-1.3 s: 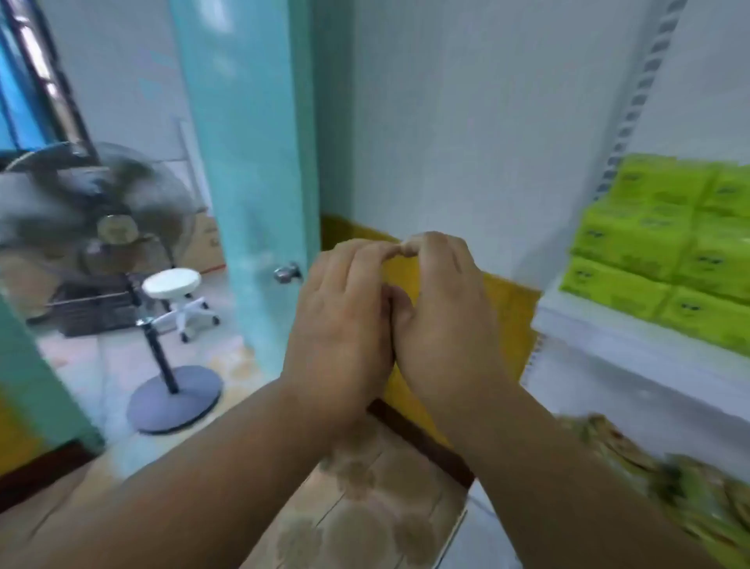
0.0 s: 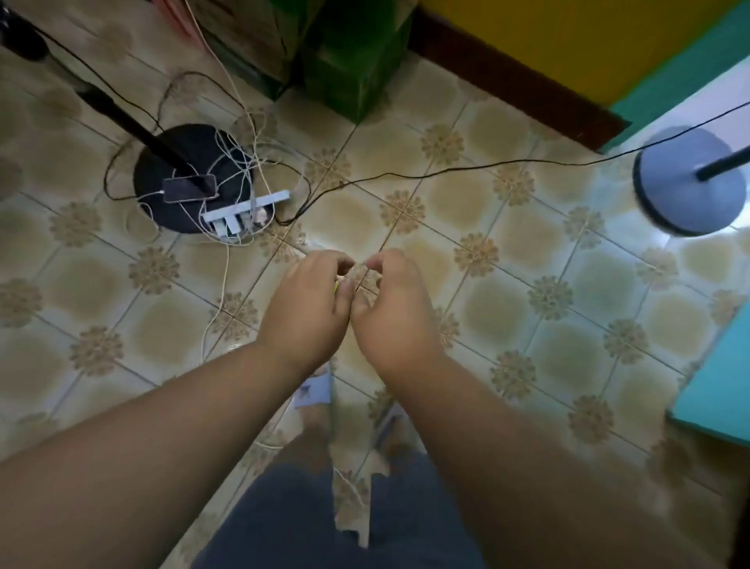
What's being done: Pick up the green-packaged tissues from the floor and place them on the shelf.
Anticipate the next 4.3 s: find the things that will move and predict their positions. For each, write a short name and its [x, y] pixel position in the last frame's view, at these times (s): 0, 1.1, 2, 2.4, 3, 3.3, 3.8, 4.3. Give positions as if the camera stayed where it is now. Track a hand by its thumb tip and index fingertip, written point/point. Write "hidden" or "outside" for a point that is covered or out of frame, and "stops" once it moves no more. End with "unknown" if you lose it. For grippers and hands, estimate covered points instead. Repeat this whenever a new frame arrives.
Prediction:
left hand: [350, 276]/[349, 262] [342, 288]/[330, 288] unknown
right hand: [356, 289]/[365, 260] [357, 292]/[369, 293] unknown

